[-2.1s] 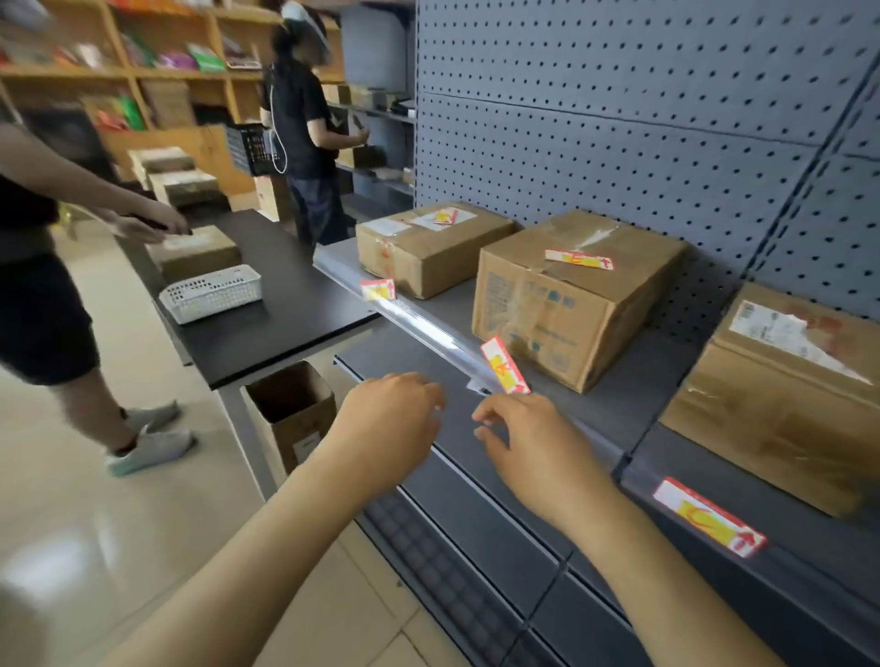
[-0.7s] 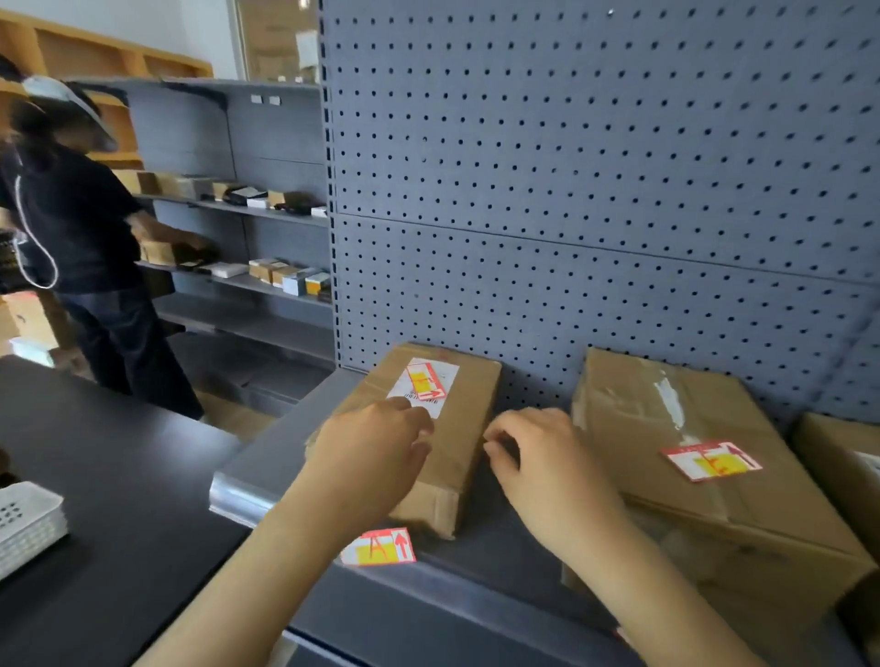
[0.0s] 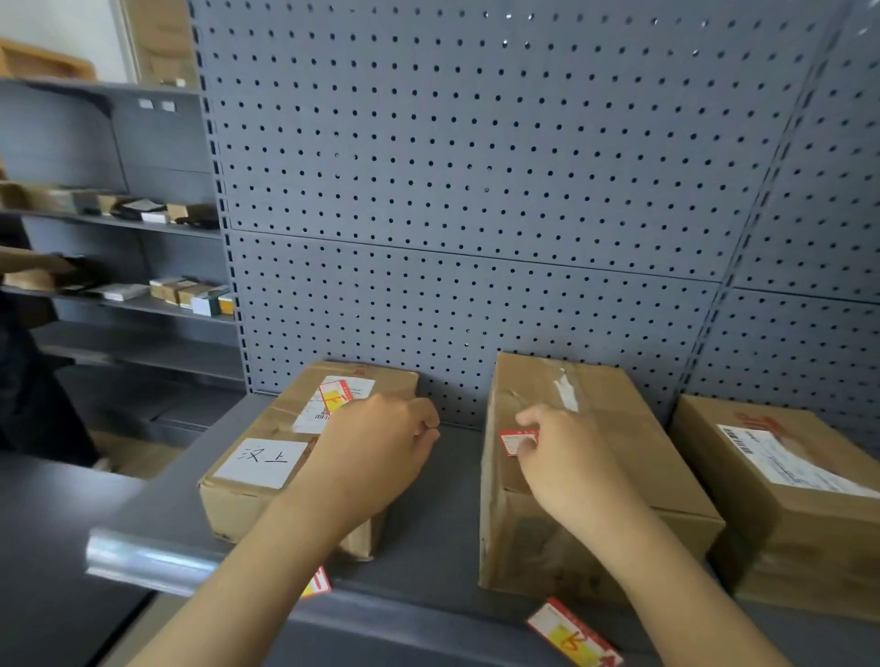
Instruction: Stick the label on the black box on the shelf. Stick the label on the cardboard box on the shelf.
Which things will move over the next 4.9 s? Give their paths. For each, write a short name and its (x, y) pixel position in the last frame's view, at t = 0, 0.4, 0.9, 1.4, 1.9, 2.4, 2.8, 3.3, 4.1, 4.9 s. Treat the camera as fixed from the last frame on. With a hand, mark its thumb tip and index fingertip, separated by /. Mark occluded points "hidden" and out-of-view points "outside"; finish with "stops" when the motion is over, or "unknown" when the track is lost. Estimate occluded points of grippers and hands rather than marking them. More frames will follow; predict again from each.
red and yellow label marked E: (520, 441) (522, 439) (528, 426) (614, 479) outside outside outside outside outside outside
left hand: (436, 417)/(439, 415) (427, 430)/(429, 431) (418, 433)/(421, 432) (514, 464)/(522, 442) outside outside outside outside outside outside
right hand: (525, 435)/(514, 425) (531, 431)/(528, 429) (530, 422)/(537, 417) (624, 480)/(609, 463) outside outside outside outside outside outside

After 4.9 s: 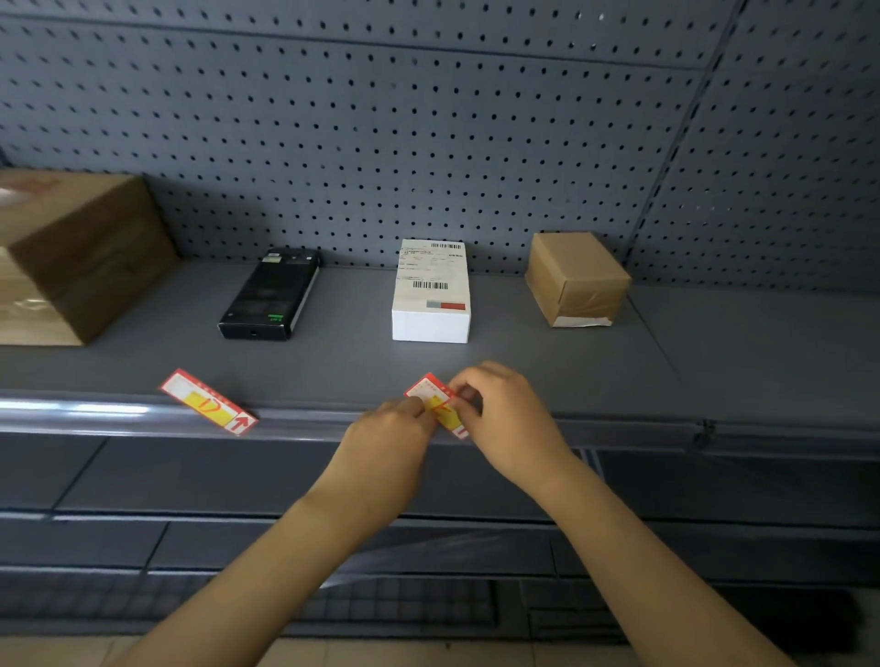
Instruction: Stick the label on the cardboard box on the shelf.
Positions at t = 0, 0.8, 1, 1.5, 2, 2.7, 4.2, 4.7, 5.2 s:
left hand: (409, 436)/(436, 415) (313, 395)/(323, 371) (131, 402)/(143, 374) outside outside outside outside outside outside
right hand: (449, 397)/(450, 390) (347, 392)/(341, 361) (155, 430)/(151, 403) outside outside outside outside outside outside

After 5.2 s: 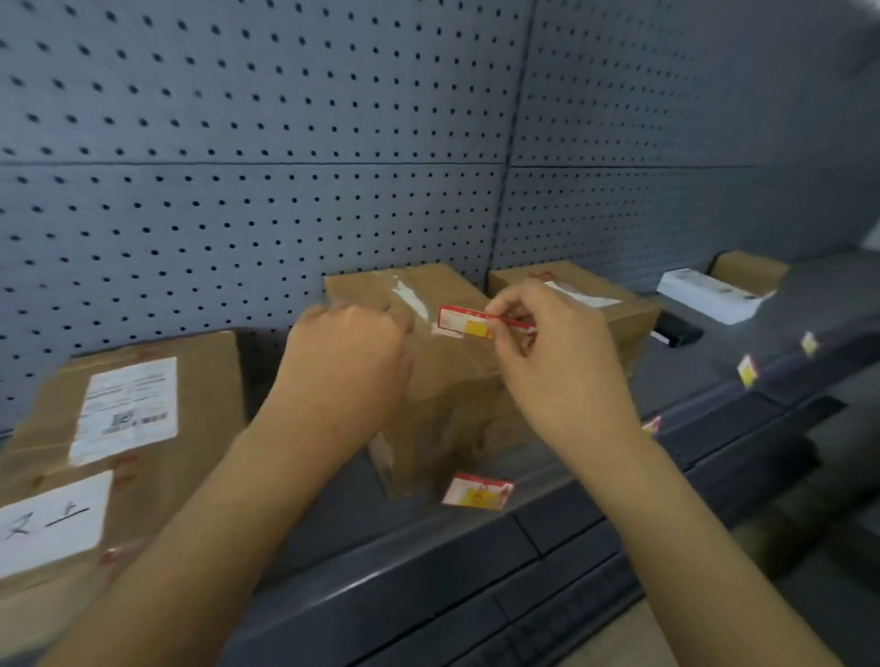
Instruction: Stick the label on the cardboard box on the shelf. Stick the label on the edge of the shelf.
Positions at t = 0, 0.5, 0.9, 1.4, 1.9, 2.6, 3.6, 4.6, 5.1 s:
red and yellow label marked F: (474, 323) (804, 375) outside outside outside (851, 323) (844, 316) (842, 333) (839, 337)
left hand: (410, 338)/(405, 318) (771, 378)/(757, 360) (874, 377)/(863, 361) outside outside (856, 350)/(850, 340) (865, 339)/(855, 321) (858, 321)/(855, 319) (850, 331)/(851, 328)
right hand: (492, 321)/(488, 315) (844, 375)/(841, 369) outside outside outside (870, 318)/(875, 313) (863, 311)/(871, 305) (862, 331)/(863, 324) (865, 327)/(867, 326)

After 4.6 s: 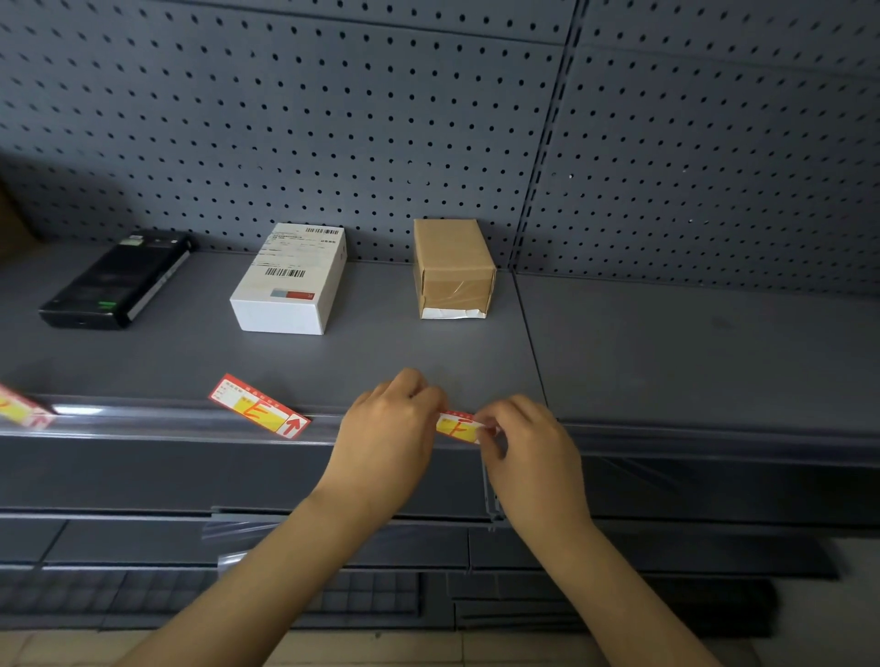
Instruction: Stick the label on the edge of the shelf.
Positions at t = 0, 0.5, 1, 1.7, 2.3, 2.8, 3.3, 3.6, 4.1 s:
red and yellow label marked E: (260, 407) (260, 407) (260, 407) (260, 407) (269, 413) (254, 417) (239, 427) (235, 430) (226, 429)
red and yellow label marked F: (461, 428) (455, 432) (444, 438) (426, 437) (454, 437) stops
left hand: (429, 413)/(442, 408) (411, 425)/(435, 422) (384, 475)/(407, 463) (363, 467)/(384, 454) (224, 407)/(256, 370) (196, 397)/(232, 390) (186, 418)/(208, 412) (171, 457)/(190, 445) (168, 437)/(207, 416)
right hand: (479, 439)/(477, 427) (486, 435)/(476, 432) (478, 439)/(464, 437) (460, 448)/(430, 437) (288, 423)/(291, 404) (276, 421)/(268, 417) (269, 427)/(254, 421) (272, 428)/(252, 423) (256, 434)/(246, 419)

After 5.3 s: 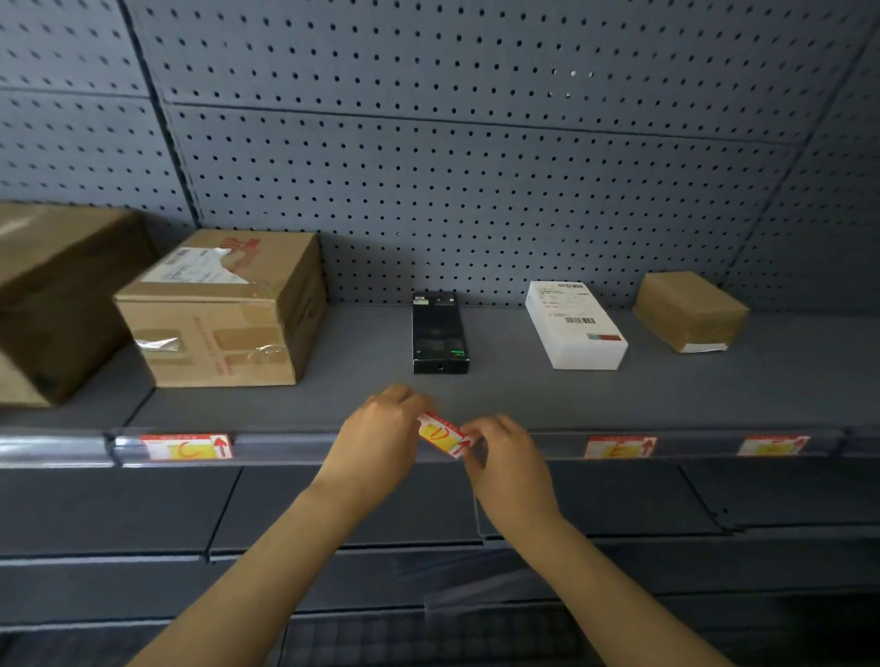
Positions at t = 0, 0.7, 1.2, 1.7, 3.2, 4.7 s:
red and yellow label marked D: (443, 433) (438, 450) (439, 450) (433, 449) (459, 450) (459, 450)
red and yellow label marked C: (187, 447) (187, 447) (187, 447) (187, 447) (227, 455) (262, 452)
left hand: (408, 422)/(431, 409) (400, 446)/(428, 431) (403, 444)/(428, 429) (401, 447)/(421, 424) (138, 453)/(151, 451) outside
right hand: (462, 444)/(460, 431) (466, 438)/(460, 435) (477, 443)/(464, 443) (470, 444)/(455, 442) (220, 442)/(214, 441) outside

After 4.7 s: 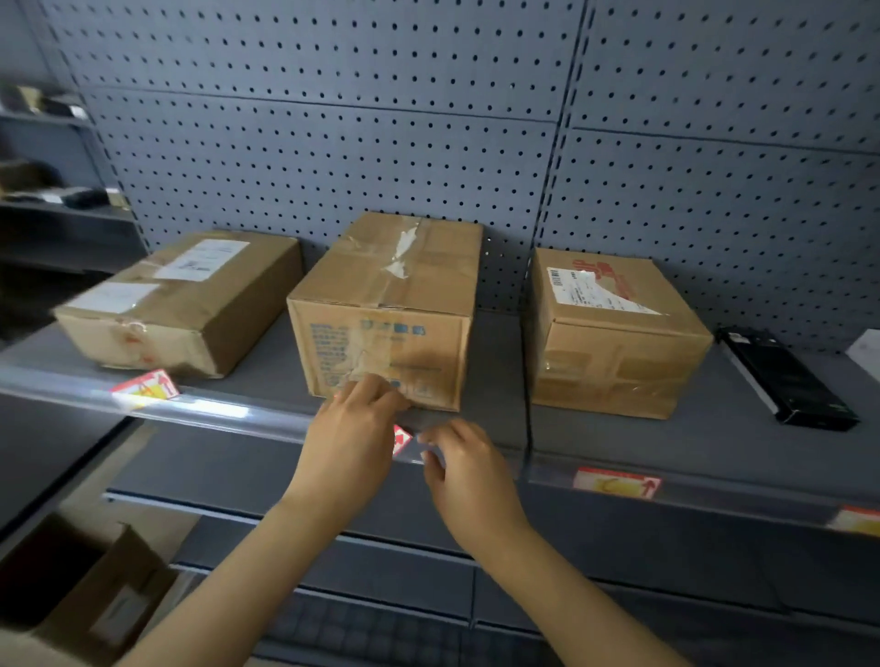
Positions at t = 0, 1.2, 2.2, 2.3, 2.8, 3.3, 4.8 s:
red and yellow label marked B: (399, 439) (356, 438) stops
left hand: (380, 436)/(398, 418) (323, 420)/(337, 423) (292, 443)/(306, 449) (258, 448)/(270, 455) (96, 383)/(99, 367) (93, 381)/(102, 382) (73, 412)/(80, 398)
right hand: (432, 448)/(418, 437) (390, 433)/(383, 428) (355, 467)/(342, 472) (324, 473)/(307, 476) (159, 389)/(154, 370) (150, 385)/(144, 382) (141, 407)/(136, 400)

